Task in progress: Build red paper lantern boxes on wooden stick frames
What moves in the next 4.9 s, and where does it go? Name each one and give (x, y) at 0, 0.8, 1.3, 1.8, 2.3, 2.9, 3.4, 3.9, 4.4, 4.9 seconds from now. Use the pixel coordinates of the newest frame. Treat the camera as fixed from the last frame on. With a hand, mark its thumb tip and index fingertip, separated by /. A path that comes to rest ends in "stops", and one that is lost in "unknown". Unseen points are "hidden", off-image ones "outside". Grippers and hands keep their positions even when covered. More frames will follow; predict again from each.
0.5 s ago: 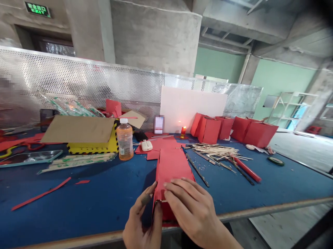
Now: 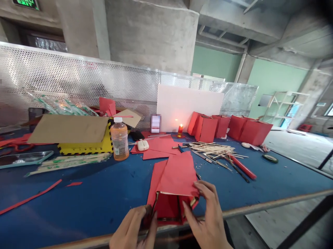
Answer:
red paper lantern box: (174, 185) (166, 181) (172, 181) (169, 181) (170, 182) (173, 173) (172, 164) (169, 162) (167, 160) (163, 158)
left hand: (150, 213)/(151, 212) (146, 211)/(145, 205) (148, 212)/(149, 205) (145, 214)/(143, 198) (157, 153)/(156, 156) (152, 136)/(147, 133) (163, 159)/(144, 128) (161, 164)/(153, 130) (159, 168)/(149, 133) unknown
right hand: (192, 199)/(195, 185) (187, 201)/(188, 182) (185, 202)/(189, 184) (192, 207)/(199, 179) (174, 152)/(178, 157) (181, 140)/(188, 150) (181, 170)/(186, 160) (173, 177)/(190, 138) (173, 181)/(185, 138) (175, 155)/(175, 147)

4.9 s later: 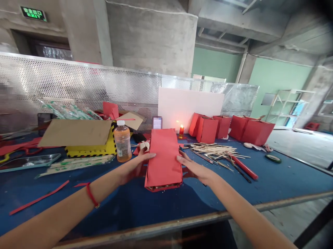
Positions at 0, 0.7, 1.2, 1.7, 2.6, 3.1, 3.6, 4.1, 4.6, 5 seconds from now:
red paper lantern box: (164, 159) (158, 171) (152, 169) (158, 170) (155, 169) (154, 172) (155, 173) (153, 167) stops
right hand: (176, 156)/(176, 149) (165, 183)/(175, 153) (163, 181)/(162, 154) (172, 166)/(164, 161) (145, 180)/(136, 183) (154, 182)/(135, 180) (174, 184)/(178, 159) (172, 178)/(172, 149) (168, 183)/(171, 154) (167, 188)/(169, 161)

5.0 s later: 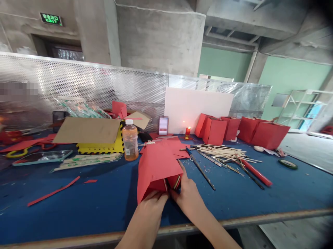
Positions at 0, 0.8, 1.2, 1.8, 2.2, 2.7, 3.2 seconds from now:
red paper lantern box: (158, 168) (155, 171) (154, 171) (151, 171) (150, 170) (155, 170) (156, 169)
left hand: (155, 203)/(169, 200) (154, 207)/(162, 190) (157, 203)/(158, 181) (157, 202)/(161, 182) (157, 203)/(161, 182) (155, 205)/(162, 183) (154, 202)/(166, 189)
right hand: (174, 189)/(176, 161) (169, 190)/(172, 166) (168, 189)/(172, 168) (170, 191)/(171, 168) (169, 192)/(172, 167) (175, 199)/(172, 168) (175, 199)/(171, 169)

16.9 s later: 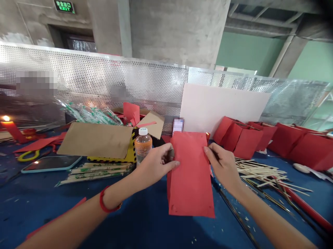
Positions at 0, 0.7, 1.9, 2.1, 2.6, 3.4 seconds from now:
red paper lantern box: (190, 174) (182, 173) (166, 172) stops
left hand: (178, 161)/(171, 160) (159, 185)/(154, 194) (179, 218)/(192, 215) (175, 203)/(187, 239) (180, 209)/(191, 238) (174, 239)/(185, 211)
right hand: (205, 148)/(210, 159) (196, 186)/(196, 188) (194, 199)/(194, 205) (190, 203)/(189, 207) (188, 207)/(190, 211) (196, 203)/(195, 207)

